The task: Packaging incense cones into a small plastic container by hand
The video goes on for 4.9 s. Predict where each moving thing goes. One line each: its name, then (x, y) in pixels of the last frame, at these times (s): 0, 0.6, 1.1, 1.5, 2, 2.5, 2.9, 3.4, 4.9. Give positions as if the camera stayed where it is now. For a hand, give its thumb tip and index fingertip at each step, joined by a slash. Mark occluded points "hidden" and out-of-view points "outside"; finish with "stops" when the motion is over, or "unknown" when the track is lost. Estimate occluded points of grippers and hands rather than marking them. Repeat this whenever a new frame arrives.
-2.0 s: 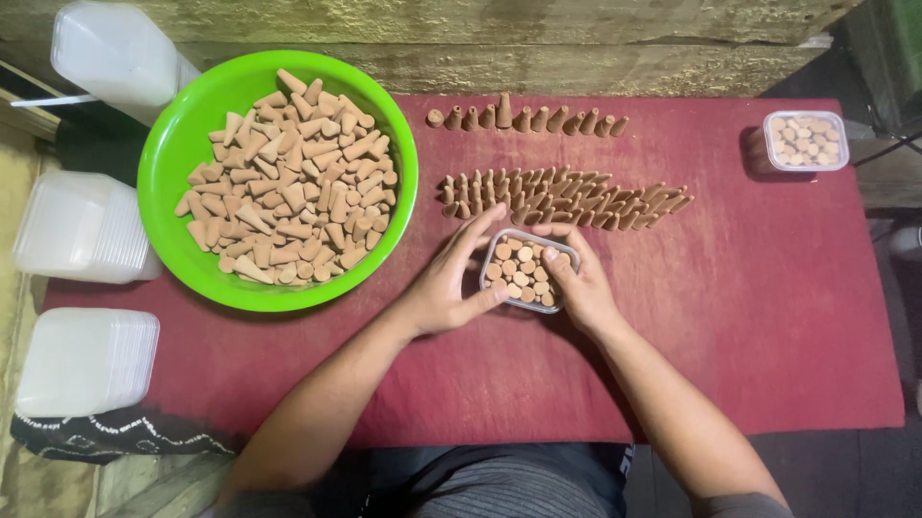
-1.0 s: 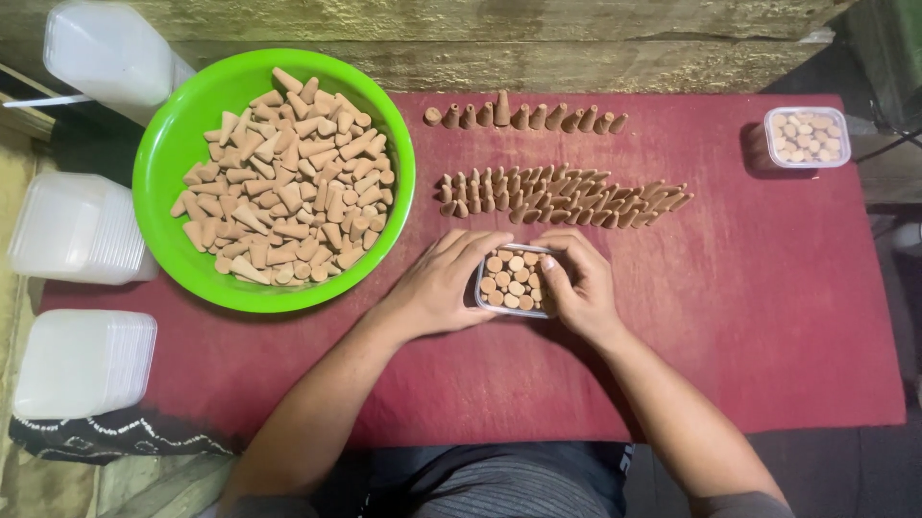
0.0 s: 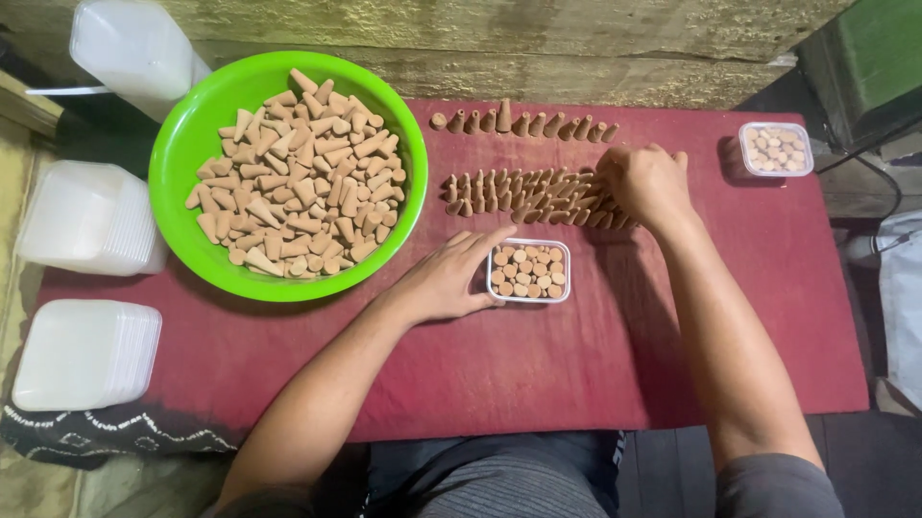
tan incense cone: hidden (618, 161) (599, 189) (584, 211) (565, 239) (549, 268) (542, 264) (551, 256) hidden
left hand: (496, 308)/(512, 229) (496, 306)/(512, 228) (493, 305)/(512, 230) (489, 304)/(510, 228) (508, 317)/(518, 230) (501, 281)/(512, 258) (522, 307)/(528, 255) (512, 298)/(527, 222) (513, 307)/(536, 228)
right hand: (611, 174)/(607, 175) (647, 194)/(643, 189) (612, 166)/(621, 166) (603, 156)/(613, 161) (574, 233)/(563, 230) (584, 274)/(556, 273) (577, 275)/(545, 266) (544, 264)/(554, 240) (536, 265)/(530, 250)

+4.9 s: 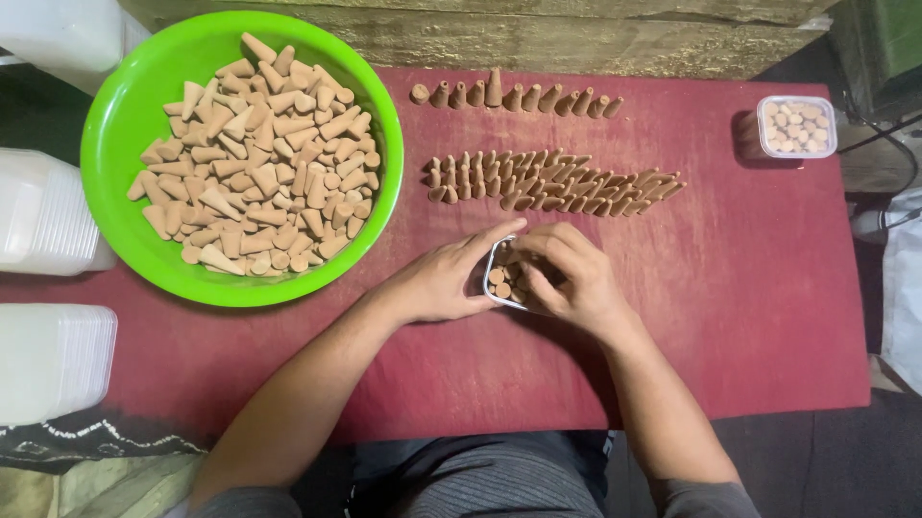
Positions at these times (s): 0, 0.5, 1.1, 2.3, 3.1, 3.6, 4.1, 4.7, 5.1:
clear plastic lid: (29, 364) (29, 364) (29, 364) (29, 364) (29, 364) outside outside (331, 267) (456, 220)
tan incense cone: hidden (567, 239) (695, 169) hidden hidden hidden hidden hidden hidden
left hand: (498, 306)/(525, 220) (498, 307)/(520, 234) (493, 312)/(517, 226) (472, 327)/(498, 235) (95, 458)/(67, 459) (82, 403)/outside (93, 397)/outside (247, 374)/(272, 366) (403, 261)/(418, 189)
right hand: (524, 262)/(517, 245) (570, 242)/(573, 225) (692, 176)/(689, 151) (637, 153)/(631, 143) (275, 348)/(269, 349) (18, 385)/(43, 378) outside/(15, 381) (361, 298)/(366, 294) (486, 252)/(485, 247)

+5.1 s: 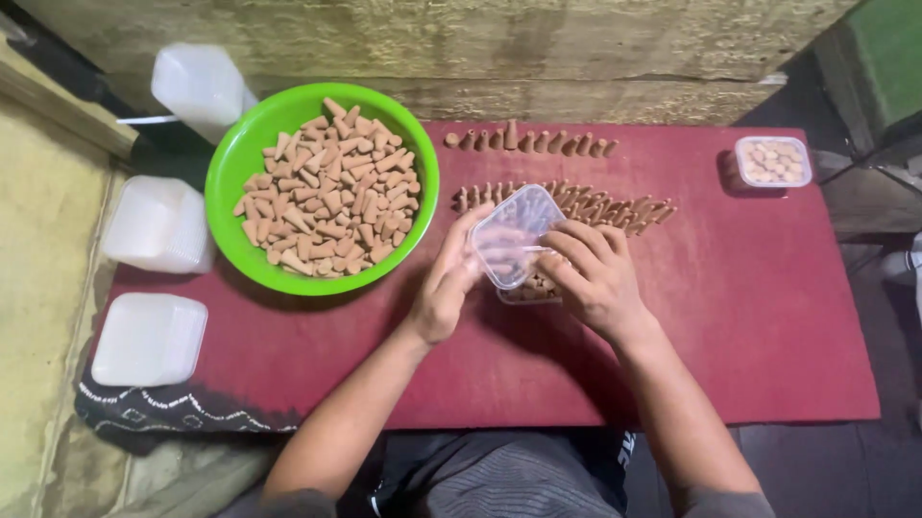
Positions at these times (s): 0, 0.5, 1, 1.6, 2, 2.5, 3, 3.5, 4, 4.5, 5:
clear plastic lid: (517, 236) (572, 265) (576, 264) (566, 265) (546, 236) (572, 266) (538, 226) (582, 256) (593, 234) (616, 234) (607, 244)
left hand: (479, 258)/(493, 208) (567, 240)/(565, 253) (555, 231)/(561, 242) (531, 243)/(575, 197) (504, 222)/(547, 185) (556, 247)/(579, 214) (493, 212)/(542, 175) (569, 249)/(576, 241) (599, 285)/(609, 223) (598, 283)/(622, 231) (562, 246)/(574, 192)
right hand: (540, 264)/(539, 261) (585, 251)/(594, 234) (604, 249)/(592, 237) (528, 341)/(539, 264) (530, 362)/(524, 262) (558, 303)/(587, 224) (523, 330)/(518, 267) (610, 253)/(639, 201) (610, 251)/(608, 218) (671, 241)/(633, 204) (657, 241)/(632, 222)

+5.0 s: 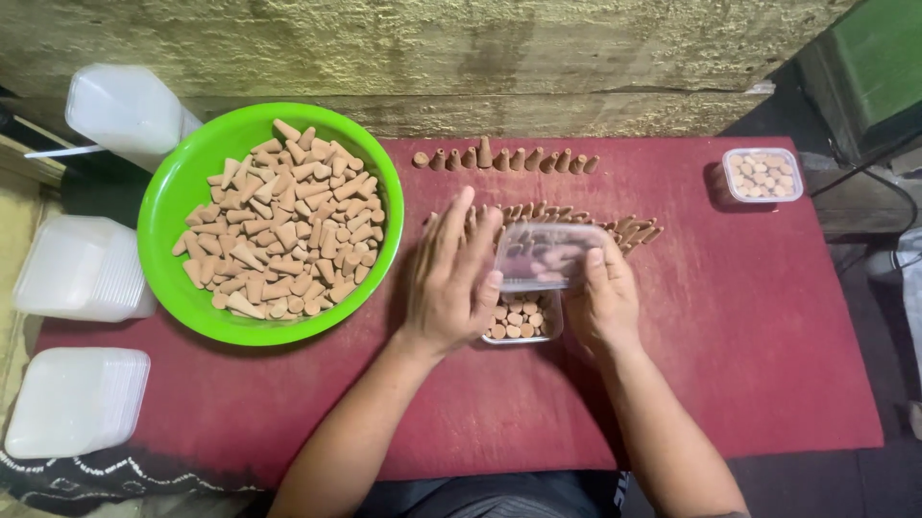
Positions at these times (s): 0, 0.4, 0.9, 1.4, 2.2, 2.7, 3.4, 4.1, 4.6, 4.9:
clear plastic lid: (550, 256) (506, 268) (502, 249) (509, 237) (514, 259) (502, 262) (498, 276) (498, 270) (514, 287) (533, 252)
left hand: (494, 271)/(497, 211) (496, 268)/(519, 219) (445, 244)/(500, 216) (452, 241)/(501, 212) (509, 265)/(525, 228) (459, 245)/(487, 199) (463, 246)/(507, 211) (470, 243)/(508, 217) (511, 271)/(518, 270) (488, 254)/(495, 240)
right hand: (600, 248)/(574, 230) (508, 310)/(529, 228) (513, 305)/(513, 247) (498, 322)/(482, 288) (546, 271)/(562, 223) (492, 341)/(475, 274) (498, 329)/(483, 271) (491, 335)/(485, 268) (531, 288)/(542, 233) (558, 264)/(568, 259)

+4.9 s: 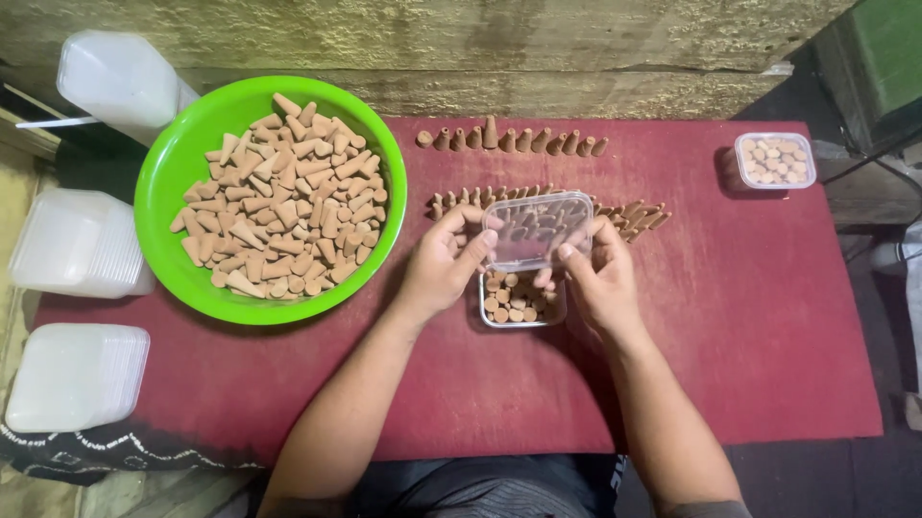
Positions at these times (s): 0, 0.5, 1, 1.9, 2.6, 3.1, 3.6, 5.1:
small clear plastic container of incense cones: (521, 296) (521, 296) (521, 296) (522, 296) (524, 299) (526, 312) (537, 247) (522, 244)
clear plastic lid: (537, 232) (523, 280) (522, 290) (521, 294) (522, 297) (522, 308) (533, 247) (521, 261)
left hand: (492, 234)/(499, 219) (490, 269)/(504, 241) (493, 280)/(510, 256) (507, 328)/(515, 254) (497, 314)/(508, 251) (512, 333)/(490, 245) (525, 258)/(507, 196) (482, 248)/(499, 241)
right hand: (563, 244)/(573, 240) (560, 273)/(553, 243) (556, 279)/(550, 256) (532, 338)/(518, 248) (534, 315)/(529, 257) (524, 331)/(544, 263) (528, 256)/(562, 195) (546, 240)/(543, 202)

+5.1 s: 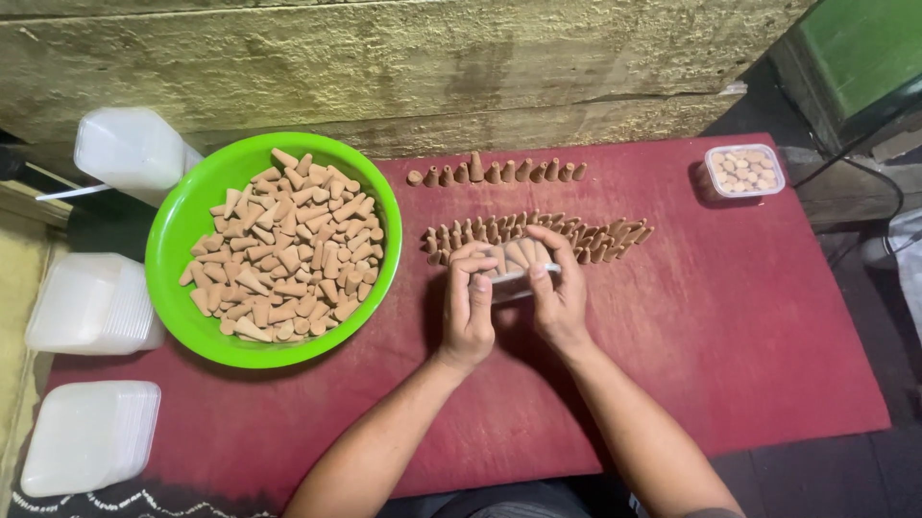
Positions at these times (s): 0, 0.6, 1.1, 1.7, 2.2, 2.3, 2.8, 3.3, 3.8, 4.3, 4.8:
small clear plastic container of incense cones: (514, 269) (513, 274) (509, 285) (504, 287) (491, 290) (485, 292) (510, 274) (511, 271) (509, 275) (519, 271) (498, 280)
clear plastic lid: (516, 285) (515, 288) (509, 300) (504, 299) (491, 303) (485, 303) (511, 290) (513, 285) (516, 287) (520, 287) (498, 289)
left hand: (478, 276)/(493, 268) (507, 278)/(507, 263) (506, 284)/(511, 244) (476, 280)/(497, 264) (491, 279)/(485, 271) (472, 271)/(475, 268) (502, 278)/(504, 250) (497, 278)/(500, 261) (500, 279)/(494, 262) (503, 287)/(508, 252) (467, 271)/(484, 255)
right hand: (538, 263)/(531, 228) (559, 257)/(523, 231) (527, 271)/(517, 252) (543, 271)/(506, 244) (530, 277)/(497, 248) (520, 273)/(493, 240) (509, 277)/(528, 241) (516, 274)/(534, 226) (548, 257)/(528, 232) (550, 262)/(521, 242) (534, 260)/(510, 230)

